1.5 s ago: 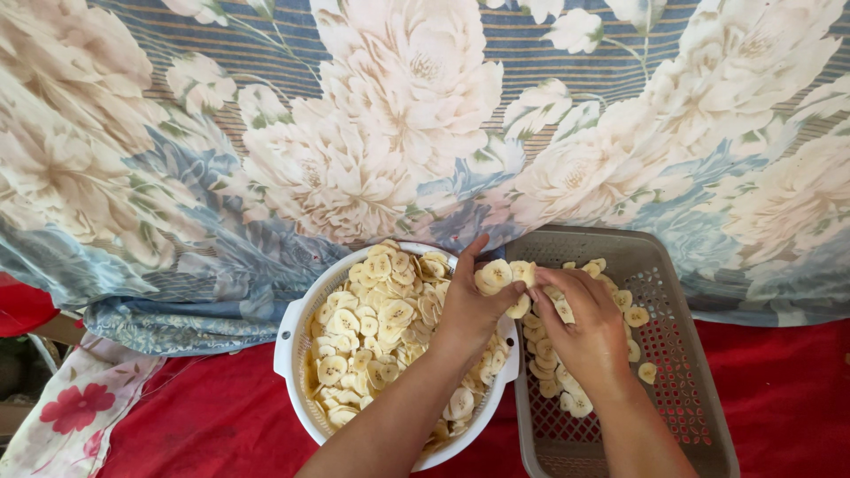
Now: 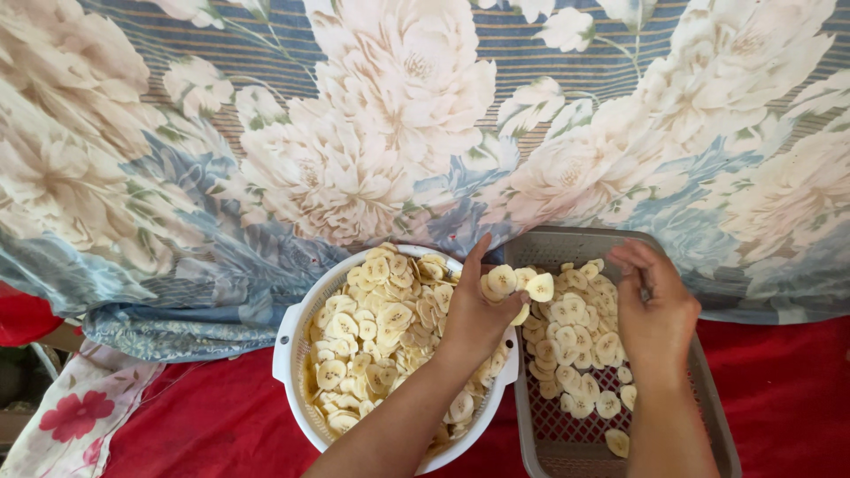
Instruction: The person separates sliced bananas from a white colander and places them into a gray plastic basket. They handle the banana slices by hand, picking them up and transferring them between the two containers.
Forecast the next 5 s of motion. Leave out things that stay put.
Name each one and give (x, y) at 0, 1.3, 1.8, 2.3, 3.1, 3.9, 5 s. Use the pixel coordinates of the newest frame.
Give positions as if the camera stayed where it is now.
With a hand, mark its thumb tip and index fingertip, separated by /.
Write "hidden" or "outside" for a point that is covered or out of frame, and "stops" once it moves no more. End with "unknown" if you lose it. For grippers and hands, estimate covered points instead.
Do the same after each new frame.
bunch of banana slices: (511, 284) (492, 270) (502, 283) (511, 280) (516, 288) (502, 276) (512, 289)
banana slice: (541, 287) (522, 266) (556, 274) (671, 325) hidden hidden hidden
left hand: (527, 297)/(488, 234) (505, 277)/(469, 231) (518, 290)/(493, 243) (509, 299)/(495, 251) (526, 312)/(515, 249) (519, 299)/(496, 238) (519, 307)/(515, 254)
right hand: (628, 268)/(629, 237) (567, 271)/(564, 251) (570, 281)/(565, 261) (691, 319)/(729, 263) (566, 288)/(558, 271) (538, 309)/(540, 284) (593, 269)/(587, 260)

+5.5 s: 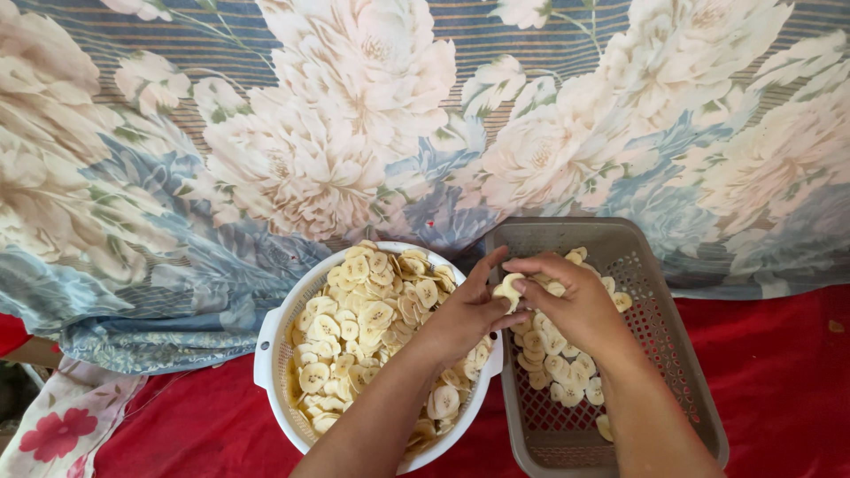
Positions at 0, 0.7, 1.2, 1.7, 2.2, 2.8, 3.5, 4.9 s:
left hand: (508, 302)/(503, 252) (491, 279)/(488, 252) (479, 297)/(475, 237) (492, 308)/(479, 218) (488, 300)/(458, 208) (512, 289)/(486, 212) (433, 430)/(467, 399) (496, 263)/(507, 263)
right hand: (514, 286)/(505, 267) (504, 297)/(495, 268) (504, 305)/(495, 286) (506, 298)/(504, 266) (525, 285)/(518, 257) (525, 283)/(521, 264) (632, 239)/(629, 230) (519, 280)/(527, 262)

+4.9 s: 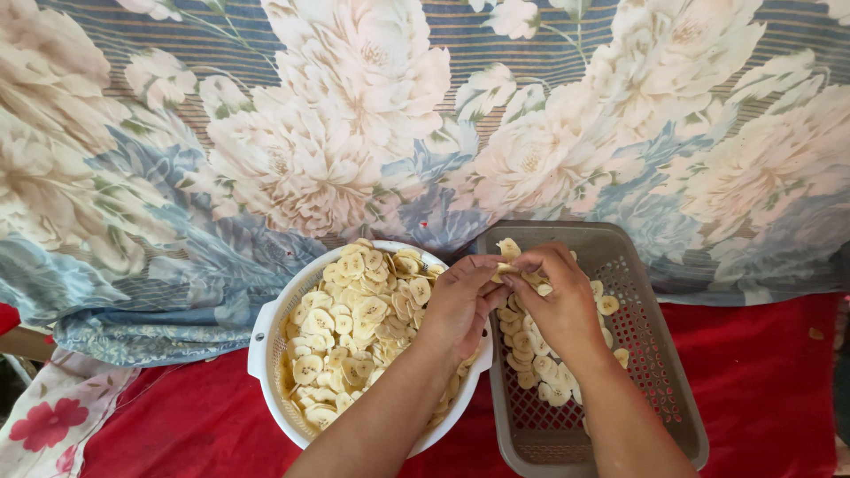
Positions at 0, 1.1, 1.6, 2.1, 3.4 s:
left hand: (489, 263)/(500, 263) (514, 284)/(507, 274) (497, 267)/(496, 261) (500, 270)/(502, 264) (494, 259)/(494, 261)
right hand: (511, 279)/(519, 262) (533, 270)/(528, 249) (551, 262)/(551, 249) (514, 281)/(511, 257) (522, 283)/(518, 265)

